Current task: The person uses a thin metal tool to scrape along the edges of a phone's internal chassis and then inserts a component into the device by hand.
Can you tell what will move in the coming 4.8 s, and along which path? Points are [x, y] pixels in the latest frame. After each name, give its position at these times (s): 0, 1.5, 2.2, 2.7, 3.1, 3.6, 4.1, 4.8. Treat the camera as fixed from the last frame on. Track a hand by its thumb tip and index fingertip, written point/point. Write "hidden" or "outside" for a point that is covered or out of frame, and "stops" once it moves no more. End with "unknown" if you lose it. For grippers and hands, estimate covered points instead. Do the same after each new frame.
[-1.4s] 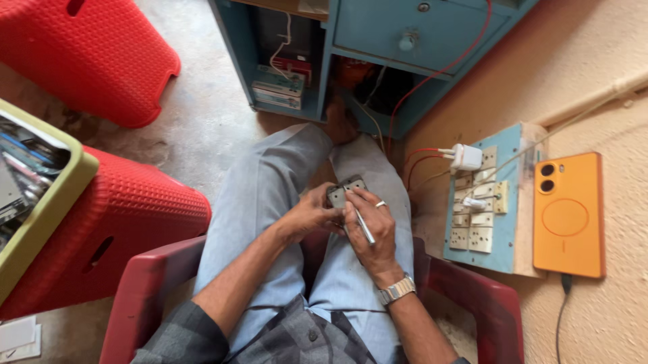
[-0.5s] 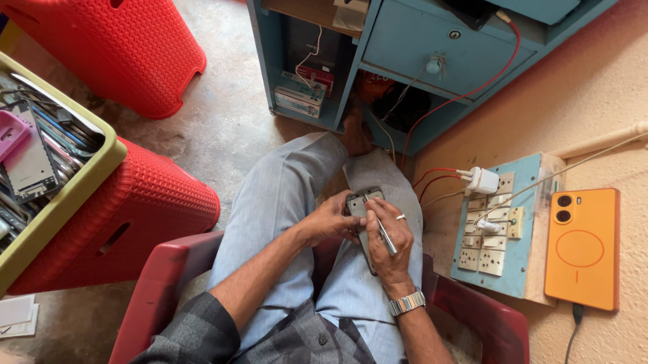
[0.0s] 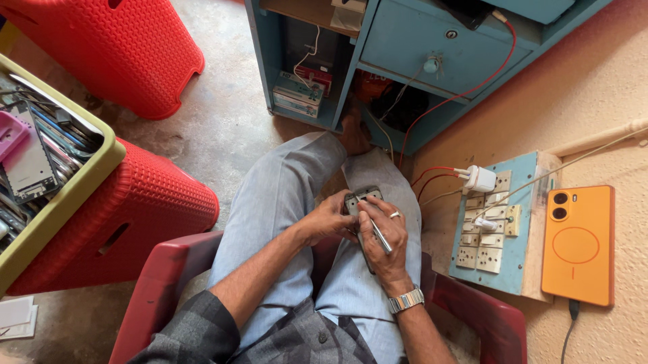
thin metal tool: [378, 232] [374, 233] [372, 234] [372, 234] [372, 233] [377, 231] [383, 226] [388, 223]
left hand: [363, 218]/[361, 206] [364, 218]/[363, 204] [364, 215]/[364, 205] [364, 217]/[363, 206] [363, 218]/[362, 207] [363, 216]/[360, 207] [362, 216]/[357, 198] [349, 197]/[344, 192]
right hand: [363, 215]/[361, 204] [361, 215]/[358, 205] [359, 216]/[358, 204] [358, 218]/[356, 206] [359, 216]/[358, 205] [365, 212]/[364, 201] [371, 210]/[371, 200] [375, 206]/[374, 197]

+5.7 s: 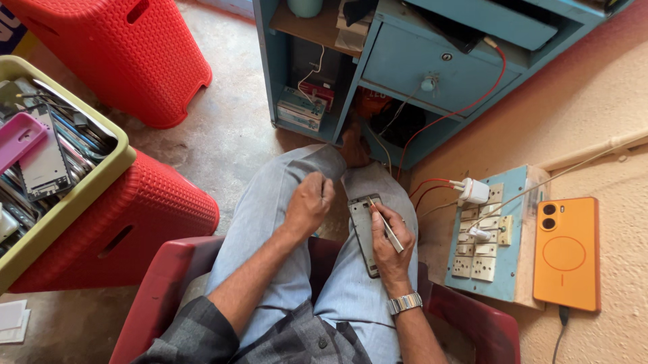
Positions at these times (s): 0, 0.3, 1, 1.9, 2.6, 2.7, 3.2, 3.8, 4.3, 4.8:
thin metal tool: [388, 230] [384, 231] [376, 236] stops
left hand: [329, 182]/[321, 188] [359, 213]/[357, 213] stops
right hand: [375, 214]/[376, 205] [371, 217]/[372, 207] [363, 220]/[363, 209] [359, 222]/[357, 212] stops

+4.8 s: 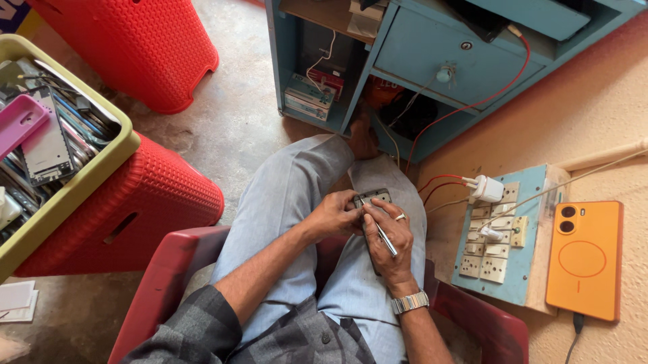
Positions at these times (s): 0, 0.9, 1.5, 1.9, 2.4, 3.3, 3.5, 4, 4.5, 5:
thin metal tool: [382, 233] [383, 232] [384, 231] [390, 226] [388, 231] [391, 231] [390, 229] [395, 228] stops
left hand: [364, 209]/[365, 207] [367, 207]/[366, 206] [367, 208]/[365, 207] [365, 209]/[364, 206] [366, 208]/[365, 207] [365, 209]/[364, 206] [366, 204]/[365, 198] [367, 190]/[361, 197] [361, 190]/[353, 190] [361, 191]/[357, 192]
right hand: [366, 216]/[365, 205] [370, 215]/[368, 206] [372, 214]/[371, 204] [380, 212]/[380, 201] [376, 213]/[374, 202] [379, 212]/[378, 202] [379, 211]/[379, 201] [383, 209]/[383, 201] stops

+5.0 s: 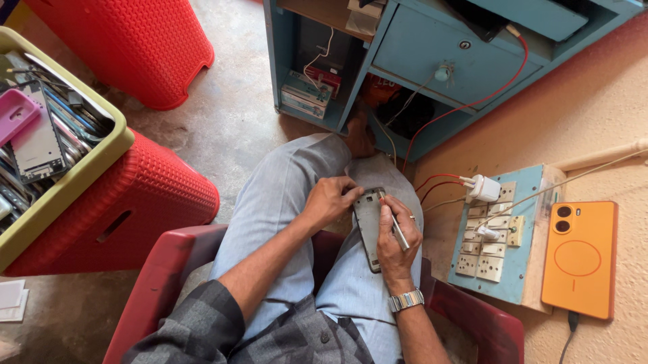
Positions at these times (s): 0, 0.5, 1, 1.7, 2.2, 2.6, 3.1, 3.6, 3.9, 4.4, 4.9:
thin metal tool: [396, 226] [396, 228] [395, 228] [386, 230] stops
left hand: [360, 189]/[356, 190] [359, 194]/[359, 192] [359, 191]/[362, 187] [361, 208]/[362, 208] stops
right hand: [384, 208]/[385, 198] [385, 208]/[385, 200] [384, 210]/[383, 201] [371, 214]/[371, 203] stops

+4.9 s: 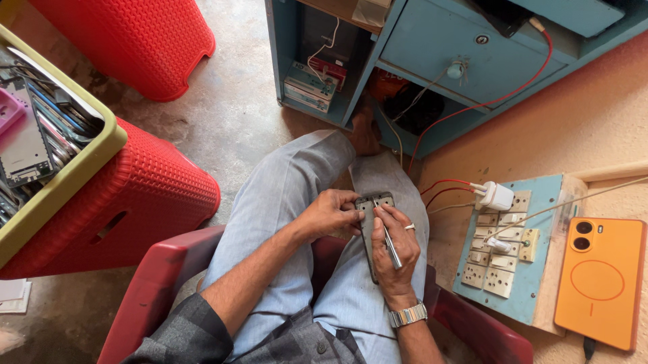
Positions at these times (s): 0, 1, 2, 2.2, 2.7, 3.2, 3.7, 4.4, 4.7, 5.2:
left hand: [362, 214]/[367, 208] [367, 196]/[365, 193] [361, 207]/[365, 207] [360, 208]/[364, 207] [360, 207]/[364, 206] [361, 208]/[364, 206] [362, 206]/[365, 205] [364, 206]/[366, 206] [362, 207]/[367, 204] [362, 207]/[368, 201]

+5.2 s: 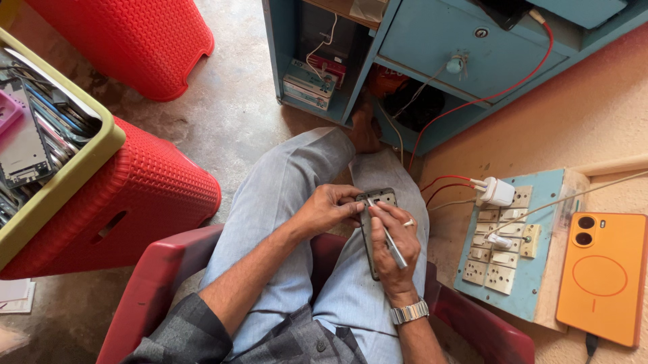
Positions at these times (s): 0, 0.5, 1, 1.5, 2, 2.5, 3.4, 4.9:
grey phone chassis: [380, 233] [393, 239] [391, 237] [390, 240] [387, 241] [383, 245] [379, 238] [375, 237]
thin metal tool: [390, 239] [425, 250] [421, 250] [419, 249] [417, 247] [420, 240] [404, 242] [396, 240]
left hand: [361, 205]/[367, 199] [373, 218]/[381, 207] [373, 219]/[384, 208] [378, 224]/[384, 212] [377, 213]/[388, 210] [375, 218]/[382, 206] [367, 210]/[374, 202] [365, 207]/[373, 200]
right hand: [375, 220]/[373, 208] [414, 226]/[426, 214] [411, 228]/[421, 216] [407, 225]/[419, 217] [403, 224]/[415, 216] [410, 222]/[418, 211] [390, 221]/[394, 206] [383, 220]/[385, 207]

